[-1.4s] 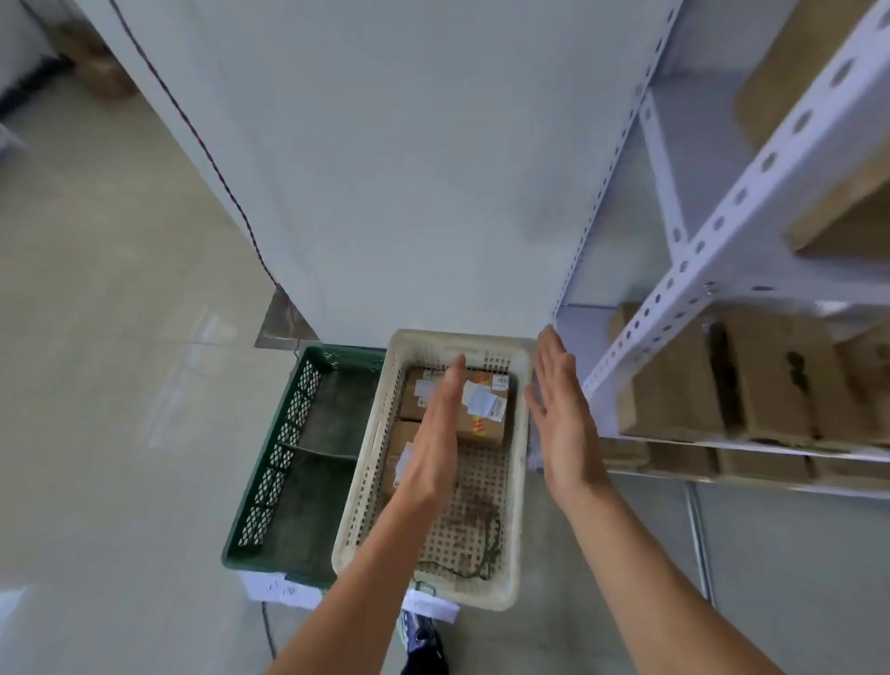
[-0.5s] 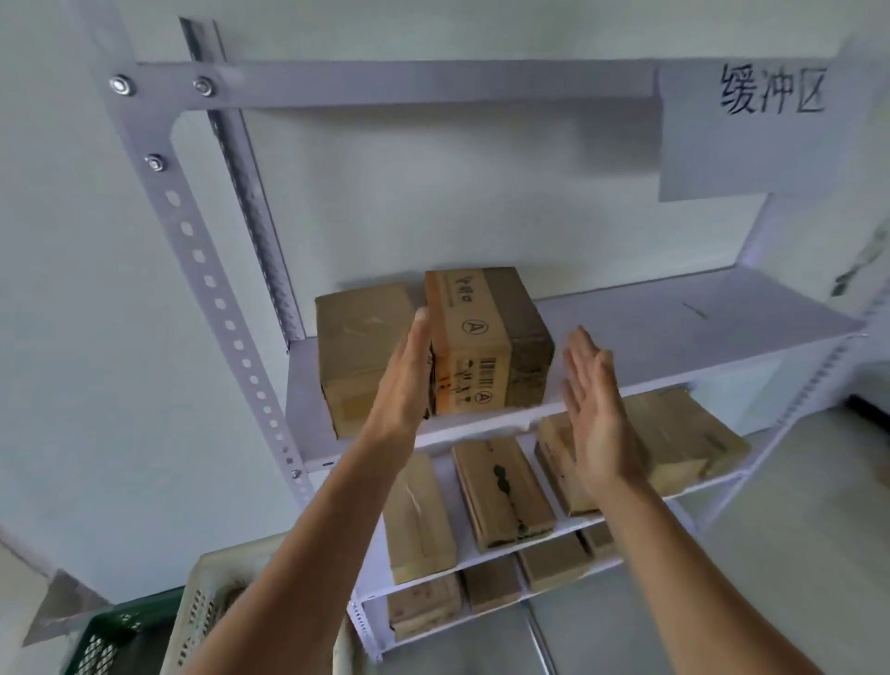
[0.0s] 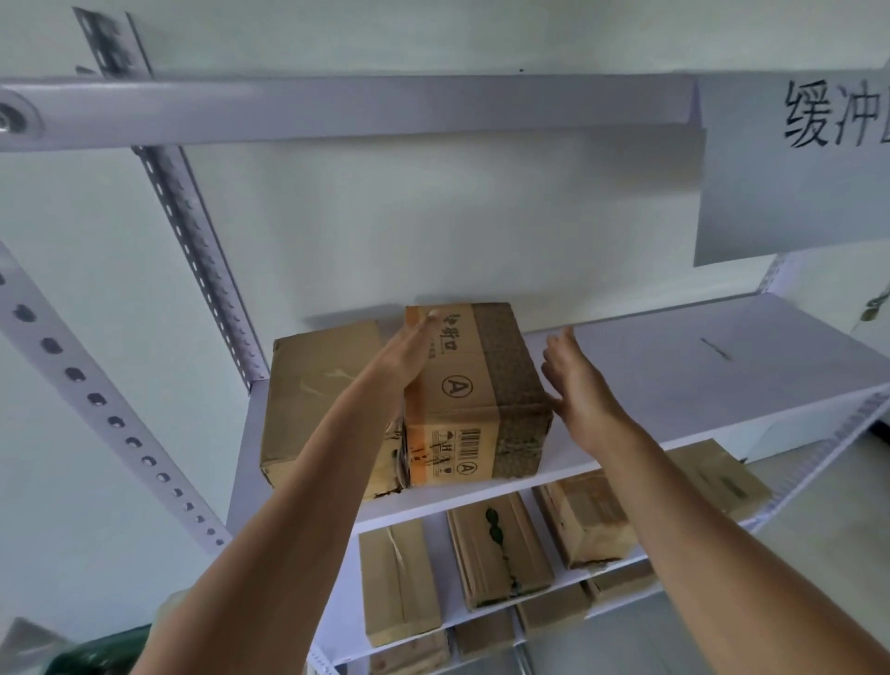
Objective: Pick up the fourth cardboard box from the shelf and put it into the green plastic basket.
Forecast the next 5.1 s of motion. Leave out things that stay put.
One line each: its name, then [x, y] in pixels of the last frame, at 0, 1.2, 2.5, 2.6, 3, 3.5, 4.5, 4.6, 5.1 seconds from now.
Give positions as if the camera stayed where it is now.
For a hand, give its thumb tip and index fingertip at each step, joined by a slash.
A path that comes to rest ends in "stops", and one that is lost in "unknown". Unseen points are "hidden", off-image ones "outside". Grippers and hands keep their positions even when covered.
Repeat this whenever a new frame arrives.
printed brown cardboard box with dark patterned band: [473, 392] [514, 348] [515, 362] [517, 360] [521, 396] outside outside outside outside
left hand: [444, 307]/[439, 334] [444, 338]/[467, 354] [430, 390]/[467, 375] [434, 391]/[465, 372] [401, 449]/[449, 407] outside outside outside outside
right hand: [561, 327]/[548, 339] [597, 318]/[553, 335] [590, 351]/[555, 333] [596, 348]/[558, 329] [612, 376]/[564, 365] outside outside outside outside

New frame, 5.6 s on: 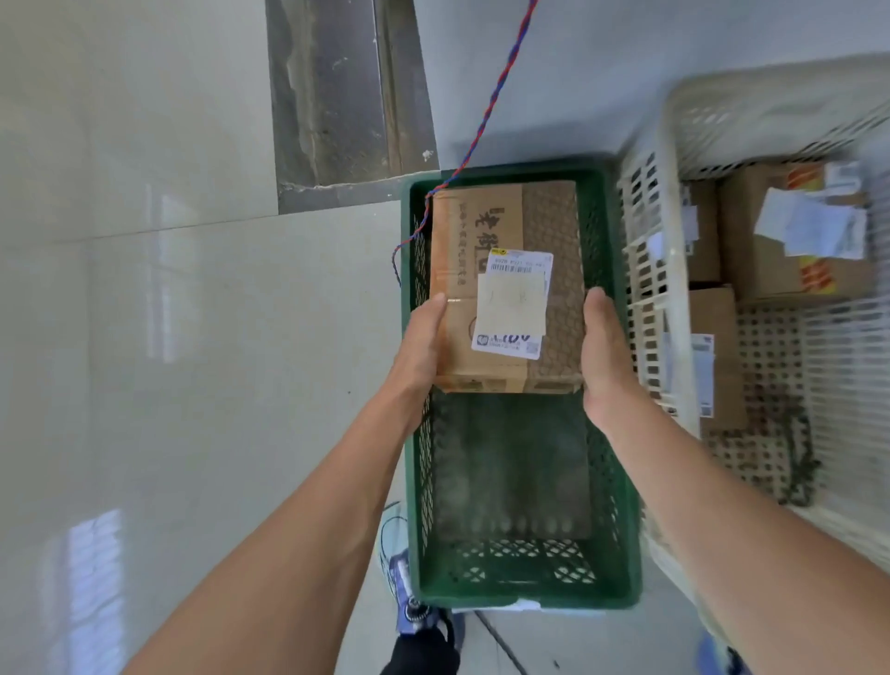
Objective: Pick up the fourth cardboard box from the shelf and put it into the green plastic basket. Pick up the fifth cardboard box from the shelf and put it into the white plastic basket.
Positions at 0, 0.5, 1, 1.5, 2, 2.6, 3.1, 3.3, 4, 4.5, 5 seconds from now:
printed brown cardboard box with dark patterned band: [506, 285] [482, 267] [473, 263] [471, 271] stops
left hand: [437, 290]/[465, 301] [455, 275]/[431, 274] [455, 297]/[470, 306] [498, 258]/[502, 257] unknown
right hand: [597, 286]/[589, 291] [542, 275]/[532, 287] [521, 300]/[526, 279] [650, 249]/[642, 219] unknown

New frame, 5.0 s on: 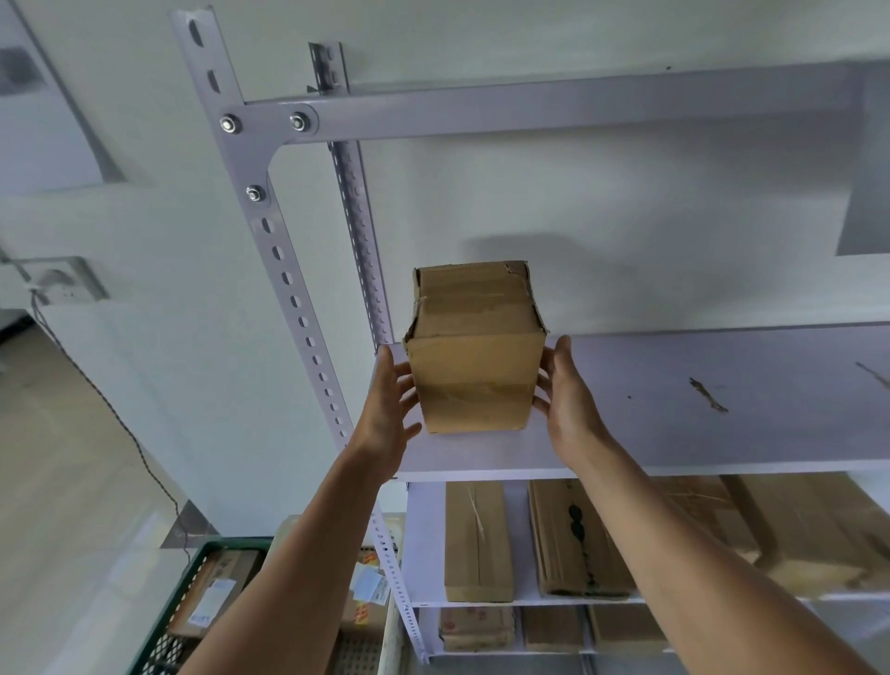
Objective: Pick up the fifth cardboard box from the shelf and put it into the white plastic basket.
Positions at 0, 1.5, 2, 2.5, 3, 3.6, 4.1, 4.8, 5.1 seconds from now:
plain cardboard box with 7786 label: [474, 347] [483, 435] [390, 605] [262, 636] [292, 640] outside [348, 674] [344, 670] outside
left hand: [384, 347]/[428, 361] [397, 440]/[441, 424] [238, 628]/[315, 569] [159, 648]/[230, 623] [231, 621]/[258, 640] [301, 664]/outside [322, 660]/[318, 670] [328, 671]/[331, 674] [325, 664]/[336, 670]
right hand: [560, 339]/[520, 343] [562, 432]/[506, 420] [462, 628]/[413, 595] [296, 631]/[308, 620] [311, 622]/[316, 633] [355, 664]/outside [367, 670]/outside [378, 671]/outside [376, 660]/[356, 673]

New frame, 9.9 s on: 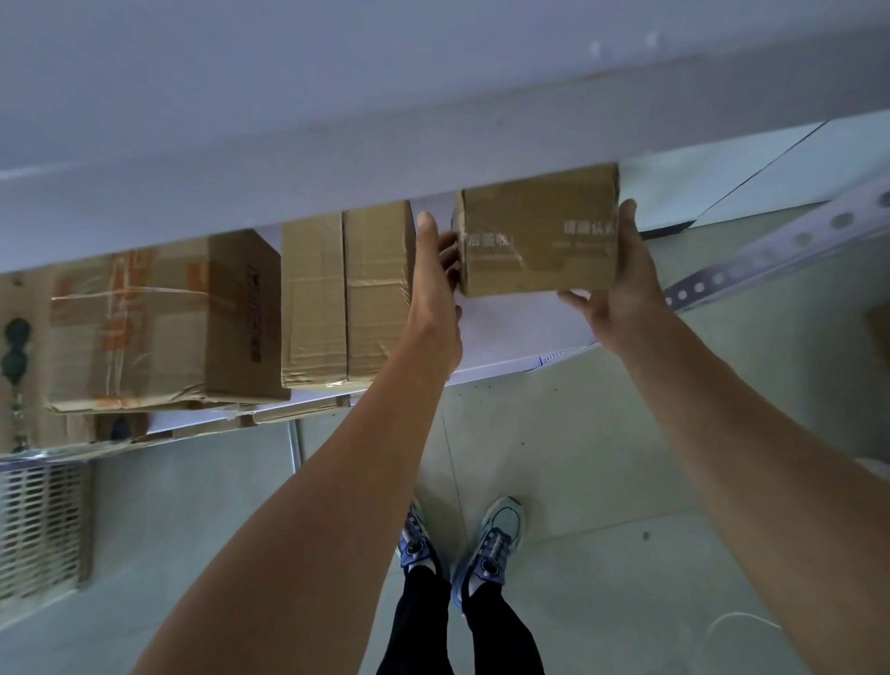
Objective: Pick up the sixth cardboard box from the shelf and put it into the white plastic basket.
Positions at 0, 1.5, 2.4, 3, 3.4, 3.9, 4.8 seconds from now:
long cardboard box with barcode and handwriting: [537, 231] [481, 413] outside outside outside outside outside
left hand: [429, 221]/[472, 241] [257, 451]/[386, 384] unknown
right hand: [626, 203]/[562, 224] [621, 411]/[539, 336] unknown

